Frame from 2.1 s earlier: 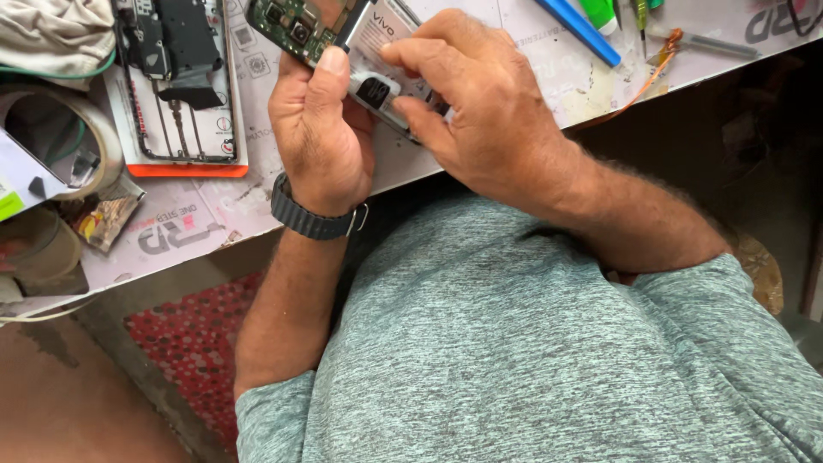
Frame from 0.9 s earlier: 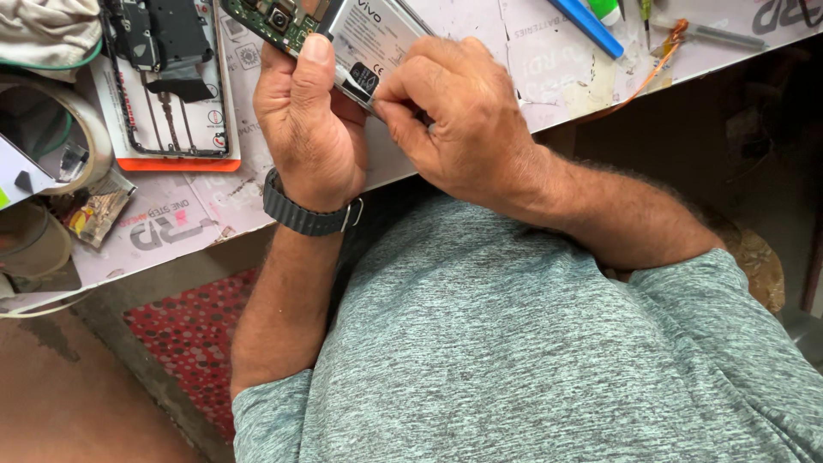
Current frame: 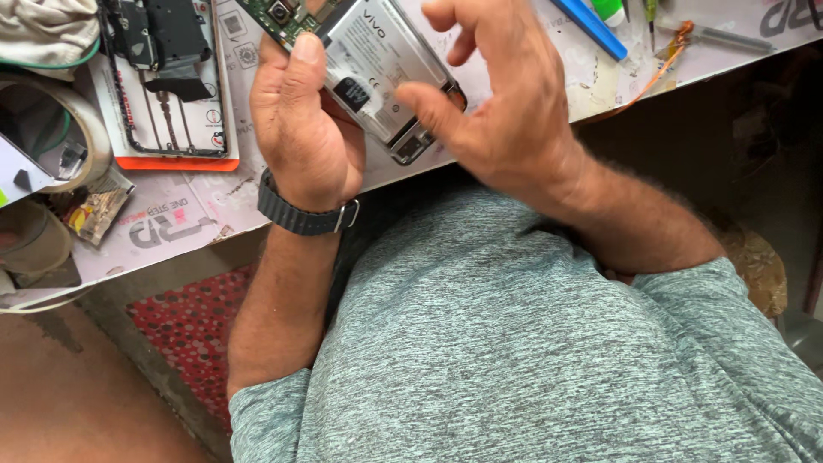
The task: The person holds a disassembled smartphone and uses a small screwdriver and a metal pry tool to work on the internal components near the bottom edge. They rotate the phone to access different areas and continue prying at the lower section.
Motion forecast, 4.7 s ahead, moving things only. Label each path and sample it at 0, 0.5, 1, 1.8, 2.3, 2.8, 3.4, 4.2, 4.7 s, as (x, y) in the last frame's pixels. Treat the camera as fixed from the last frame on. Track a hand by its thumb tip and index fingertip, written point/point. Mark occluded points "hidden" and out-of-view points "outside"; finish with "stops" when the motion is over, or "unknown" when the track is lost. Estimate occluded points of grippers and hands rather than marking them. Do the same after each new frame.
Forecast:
opened Vivo smartphone: (358, 54) (370, 35) (367, 35) (375, 43) (375, 43) (372, 53) (369, 50) (340, 29) (350, 28)
left hand: (303, 48)/(320, 23) (355, 66)/(341, 15) (335, 57)/(338, 21) (363, 74)/(372, 50) (362, 75)/(357, 48) (364, 79)/(348, 34) (357, 75)/(347, 31) (343, 55)/(372, 10) (327, 51)/(380, 11)
right hand: (396, 97)/(428, 22) (428, 42)/(425, 27) (397, 94)/(415, 3) (395, 59)/outside (429, 88)/outside (488, 102)/(420, 13) (490, 104)/(419, 20) unknown

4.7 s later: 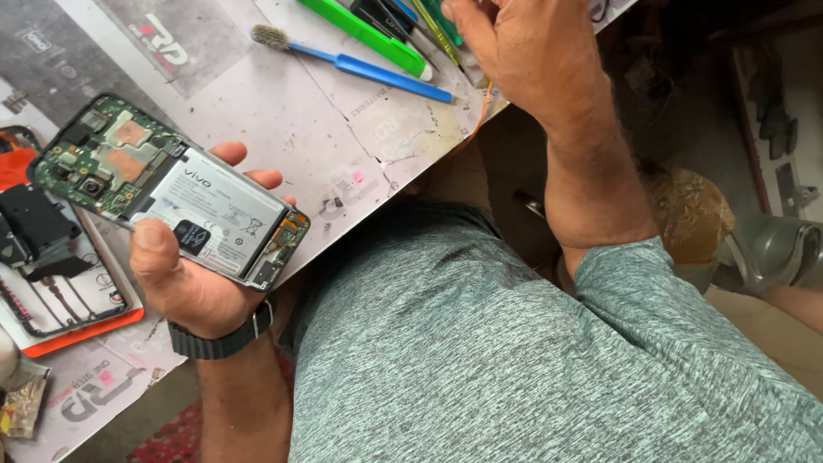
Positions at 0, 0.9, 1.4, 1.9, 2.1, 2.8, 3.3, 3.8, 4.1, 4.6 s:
opened Vivo smartphone: (171, 193) (174, 199) (173, 203) (176, 207) (173, 207) (175, 207) (173, 200) (167, 219) (156, 208) (174, 214)
small green-handled screwdriver: (438, 13) (438, 13) (429, 3) (425, 21) (420, 20) (421, 32) (401, 71) (320, 249) (299, 242) (298, 234)
left hand: (144, 232)/(204, 157) (146, 233)/(213, 161) (144, 234)/(206, 161) (144, 236)/(200, 158) (143, 237)/(204, 160) (146, 236)/(204, 160) (139, 230)/(199, 146) (122, 241)/(195, 179) (112, 241)/(185, 174) (133, 248)/(208, 159)
right hand: (457, 0)/(468, 7) (439, 18)/outside (443, 20)/outside (431, 38)/(437, 19) (427, 35)/(432, 15) (427, 44)/(433, 29) (409, 88)/(405, 68) (354, 247)/(319, 237) (338, 251)/(309, 233) (326, 246)/(295, 230)

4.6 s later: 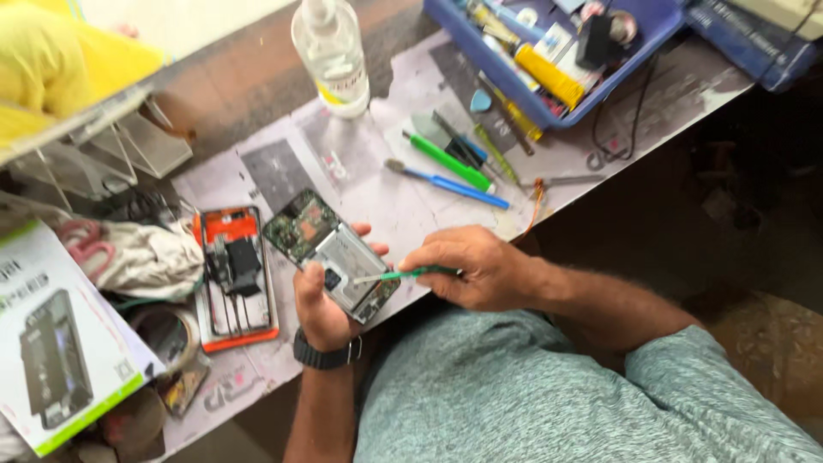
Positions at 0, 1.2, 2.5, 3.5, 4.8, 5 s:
opened Vivo smartphone: (332, 257) (337, 275) (334, 273) (309, 255) (322, 254) (321, 252)
small green-handled screwdriver: (406, 274) (407, 255) (413, 239) (378, 290) stops
left hand: (311, 269)/(355, 230) (315, 280)/(360, 245) (308, 271)/(355, 240) (277, 258)/(321, 234) (290, 249)/(335, 236) (289, 248)/(335, 235)
right hand: (423, 287)/(406, 269) (420, 264)/(410, 257) (421, 241)/(414, 241) (393, 297)/(381, 285) stops

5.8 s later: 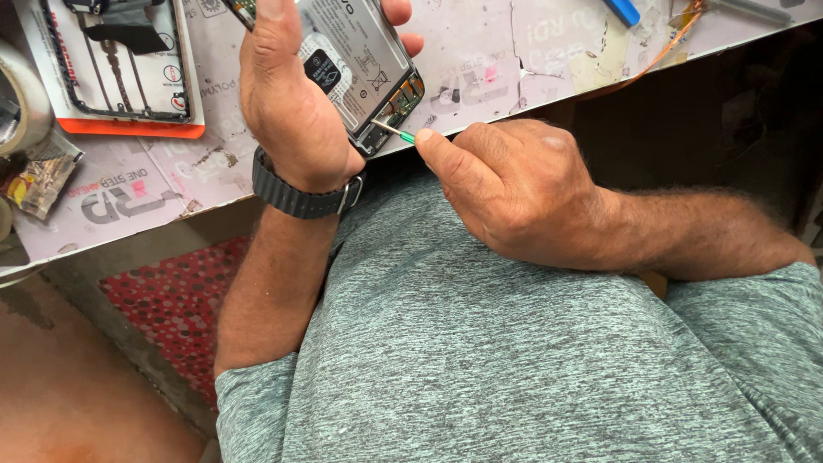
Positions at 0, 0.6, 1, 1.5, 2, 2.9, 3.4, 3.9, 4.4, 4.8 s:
opened Vivo smartphone: (331, 35) (326, 32) (328, 30) (334, 34) (339, 36) (317, 19) (323, 14) stops
left hand: outside outside (250, 5)/outside (229, 20)/outside (236, 27)/(363, 3) (225, 26)/outside (236, 25)/outside (230, 22)/outside (226, 18)/outside (236, 29)/outside
right hand: (446, 162)/(424, 135) (445, 162)/(426, 138) (446, 171)/(429, 141) (452, 174)/(439, 145) (443, 173)/(428, 142) (447, 185)/(428, 148) (447, 182)/(431, 147) stops

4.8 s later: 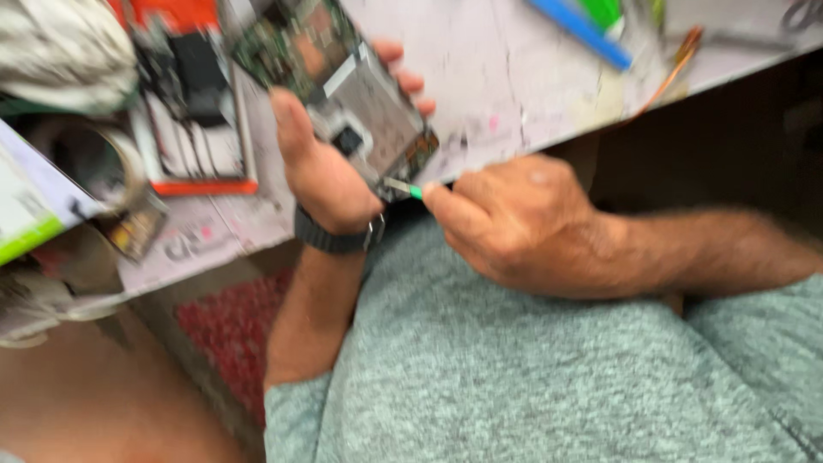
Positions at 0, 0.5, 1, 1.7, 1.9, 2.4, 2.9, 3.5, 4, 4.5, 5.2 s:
opened Vivo smartphone: (337, 87) (339, 91) (332, 88) (316, 88) (319, 89) (326, 87) (315, 87) (321, 94) (315, 87) (309, 83) (307, 85)
small green-handled screwdriver: (418, 193) (409, 182) (411, 183) (424, 202) (422, 179) (413, 177) (430, 163) (436, 145) (429, 146) (434, 152) (447, 150)
left hand: (267, 108)/(370, 58) (267, 89)/(367, 69) (251, 84)/(355, 67) (238, 94)/(341, 64) (233, 106)/(335, 61) (241, 112)/(353, 63) (236, 118)/(348, 67) (259, 126)/(353, 53) (252, 103)/(361, 61) (236, 94)/(343, 59) (235, 97)/(335, 51)
right hand: (446, 212)/(435, 190) (447, 204)/(425, 179) (447, 204)/(424, 180) (460, 212)/(444, 190) (454, 195)/(439, 172) (449, 195)/(430, 169) (459, 182)/(446, 160) (473, 162)/(456, 141) (466, 173)/(451, 146) (466, 173)/(449, 149) (479, 173)/(464, 146)

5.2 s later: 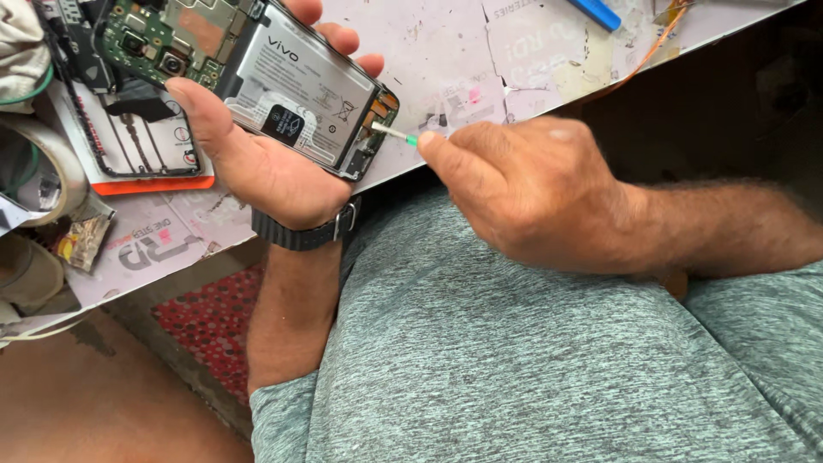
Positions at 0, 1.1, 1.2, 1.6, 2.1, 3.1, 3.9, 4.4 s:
opened Vivo smartphone: (252, 77) (259, 73) (261, 75) (253, 72) (251, 65) stops
small green-handled screwdriver: (414, 140) (408, 117) (402, 117) (401, 116) (409, 120) (411, 113) (400, 109) (406, 116)
left hand: (168, 99)/(280, 36) (185, 103)/(289, 36) (189, 104)/(291, 37) (171, 92)/(286, 34) (163, 82)/(273, 26) (162, 88)/(267, 26) (167, 88)/(278, 26) (150, 76)/(278, 17)
right hand: (452, 163)/(431, 135) (448, 142)/(437, 123) (450, 143)/(448, 137) (444, 140)/(430, 124) (444, 145)/(423, 118) (442, 139)/(427, 113) stops

